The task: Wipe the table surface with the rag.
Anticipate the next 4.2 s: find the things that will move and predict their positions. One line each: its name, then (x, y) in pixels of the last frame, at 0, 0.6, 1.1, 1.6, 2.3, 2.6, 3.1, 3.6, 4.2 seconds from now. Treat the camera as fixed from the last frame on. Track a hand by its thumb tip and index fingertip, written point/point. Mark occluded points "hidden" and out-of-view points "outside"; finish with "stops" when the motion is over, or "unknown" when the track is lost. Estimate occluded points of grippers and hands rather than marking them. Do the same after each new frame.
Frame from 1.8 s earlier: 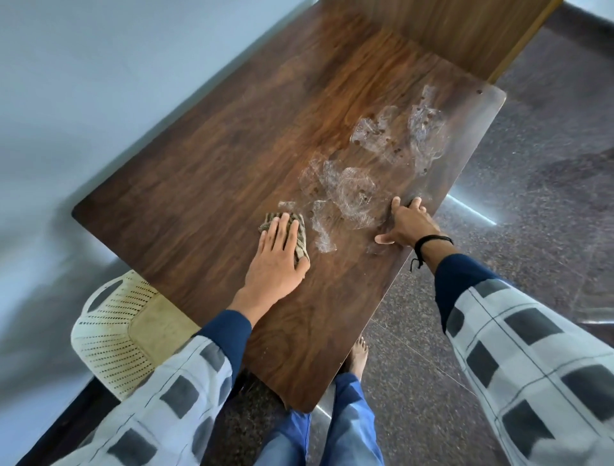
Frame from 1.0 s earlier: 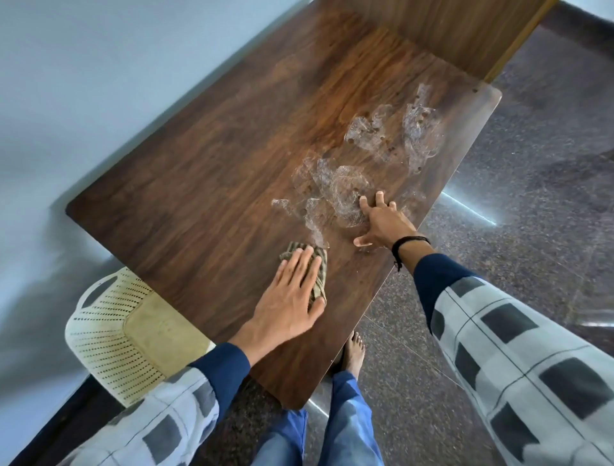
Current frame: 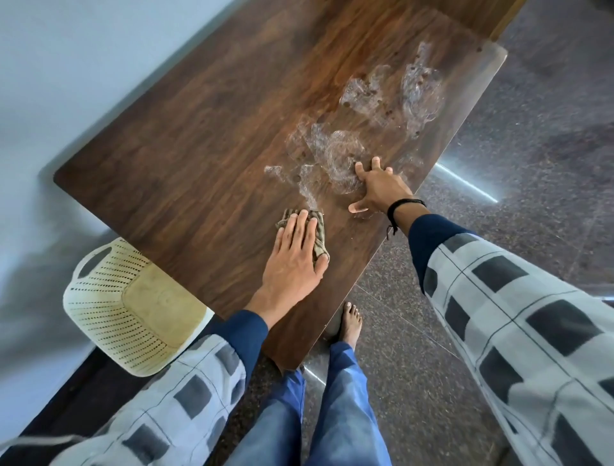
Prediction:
checkered brown rag: (304, 231) (306, 224) (322, 253) (310, 239) (321, 249) (298, 242) (290, 206) (286, 169) (268, 190)
left hand: (321, 254)/(306, 221) (325, 243)/(308, 211) (334, 277)/(331, 240) (320, 270)/(318, 231) (325, 277)/(329, 241) (287, 232)/(277, 192) (244, 246)/(200, 192) (229, 224)/(188, 162) (227, 228)/(191, 163)
right hand: (353, 211)/(360, 162) (351, 210)/(359, 162) (351, 209)/(360, 161) (351, 210)/(359, 161) (349, 209)/(356, 167) (318, 223)/(310, 209) (282, 230)/(275, 205) (271, 186)/(267, 164) (255, 209)/(260, 191)

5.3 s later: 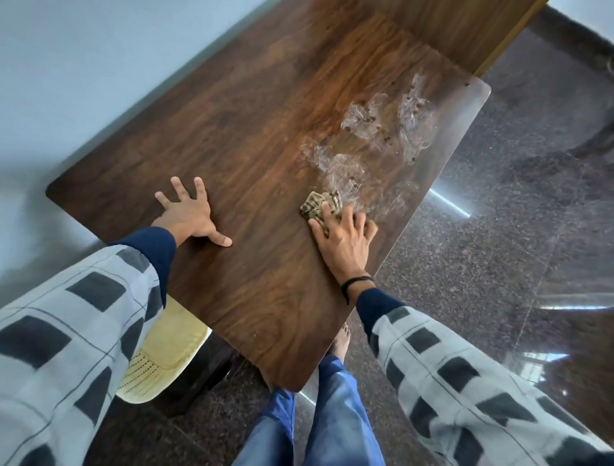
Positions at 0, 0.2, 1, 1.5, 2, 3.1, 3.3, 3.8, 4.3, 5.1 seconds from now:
checkered brown rag: (323, 209) (300, 257) (318, 243) (346, 226) (360, 225) (346, 181) (313, 203) (308, 184) (346, 179) (364, 211)
left hand: (232, 247)/(194, 179) (232, 247)/(195, 179) (267, 259)/(270, 187) (265, 256)/(268, 185) stops
right hand: (314, 221)/(328, 208) (298, 273)/(306, 251) (324, 264)/(316, 239) (349, 247)/(345, 217) (354, 242)/(358, 218) (345, 196)/(343, 173) (317, 223)/(307, 200) (315, 199)/(302, 177) (345, 197)/(341, 174) (366, 231)/(362, 206)

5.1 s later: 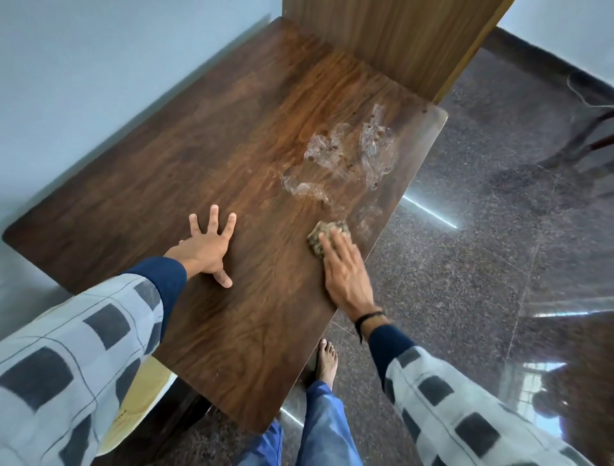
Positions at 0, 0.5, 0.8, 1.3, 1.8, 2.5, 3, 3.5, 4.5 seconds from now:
checkered brown rag: (328, 238) (324, 240) (323, 244) (328, 233) (349, 199) (350, 233) (314, 199) (281, 173) (346, 209)
left hand: (227, 290)/(231, 215) (227, 291)/(232, 215) (259, 274)/(238, 207) (294, 264)/(258, 201) (296, 258)/(253, 198) stops
right hand: (331, 258)/(326, 234) (330, 258)/(320, 234) (329, 262)/(317, 240) (339, 249)/(324, 227) (355, 216)/(344, 193) (363, 250)/(345, 231) (326, 217)/(311, 197) (290, 187)/(276, 169) (356, 226)/(343, 206)

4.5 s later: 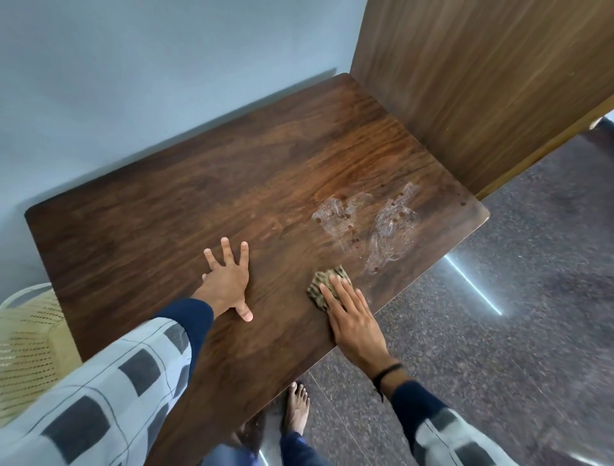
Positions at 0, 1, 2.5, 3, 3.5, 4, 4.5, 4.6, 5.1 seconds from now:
checkered brown rag: (329, 287) (304, 222) (208, 209) (307, 226) (333, 208) (325, 225) (354, 281) (354, 282) (343, 248)
right hand: (333, 310)/(327, 284) (300, 241)/(296, 216) (229, 218)/(195, 209) (307, 252)/(299, 221) (335, 230)/(328, 203) (344, 240)/(320, 219) (360, 302)/(349, 279) (361, 303)/(348, 280) (351, 272)/(339, 245)

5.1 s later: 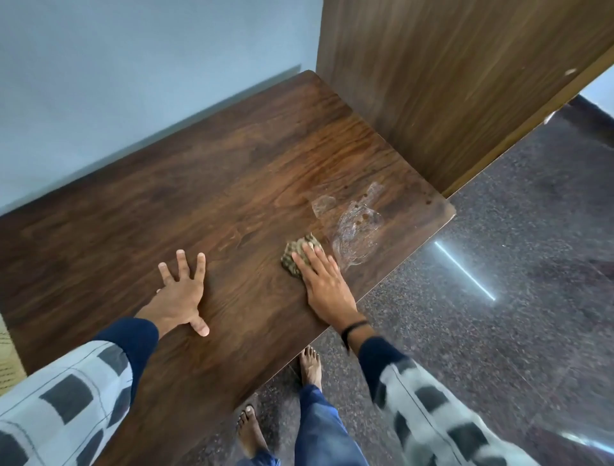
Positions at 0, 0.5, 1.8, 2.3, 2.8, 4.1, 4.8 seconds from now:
checkered brown rag: (302, 255) (300, 210) (306, 201) (328, 276) (326, 260) (359, 216) (323, 227)
left hand: (208, 338)/(197, 254) (208, 339)/(201, 254) (206, 338)/(194, 255) (204, 339)/(194, 254) (280, 283)/(259, 214) stops
right hand: (311, 278)/(298, 252) (305, 226)/(295, 205) (311, 218)/(301, 197) (337, 297)/(324, 274) (331, 281)/(321, 256) (368, 234)/(355, 213) (340, 243)/(318, 224)

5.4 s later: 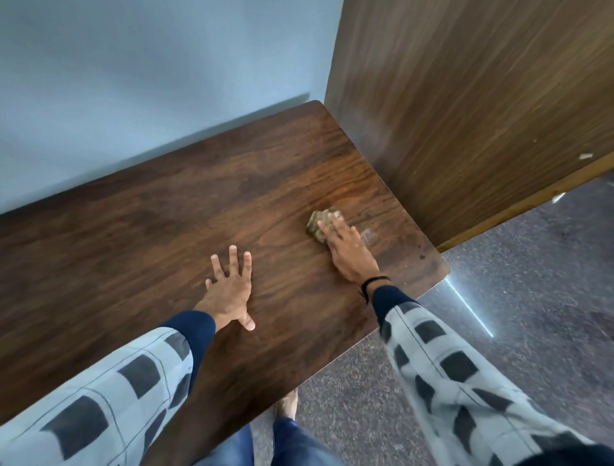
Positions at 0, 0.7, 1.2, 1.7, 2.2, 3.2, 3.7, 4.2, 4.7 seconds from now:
checkered brown rag: (325, 225) (337, 289) (333, 310) (323, 273) (340, 255) (352, 288) (372, 289) (354, 259) (341, 210)
left hand: (253, 332)/(243, 255) (251, 332)/(243, 255) (253, 331)/(244, 254) (251, 332)/(245, 254) (260, 322)/(249, 249) (307, 301)/(290, 234) stops
right hand: (334, 245)/(320, 222) (342, 318)/(332, 288) (344, 339)/(328, 312) (329, 296)/(317, 273) (343, 275)/(336, 252) (375, 305)/(348, 287) (399, 309)/(371, 288) (374, 282)/(349, 260) (344, 228)/(336, 207)

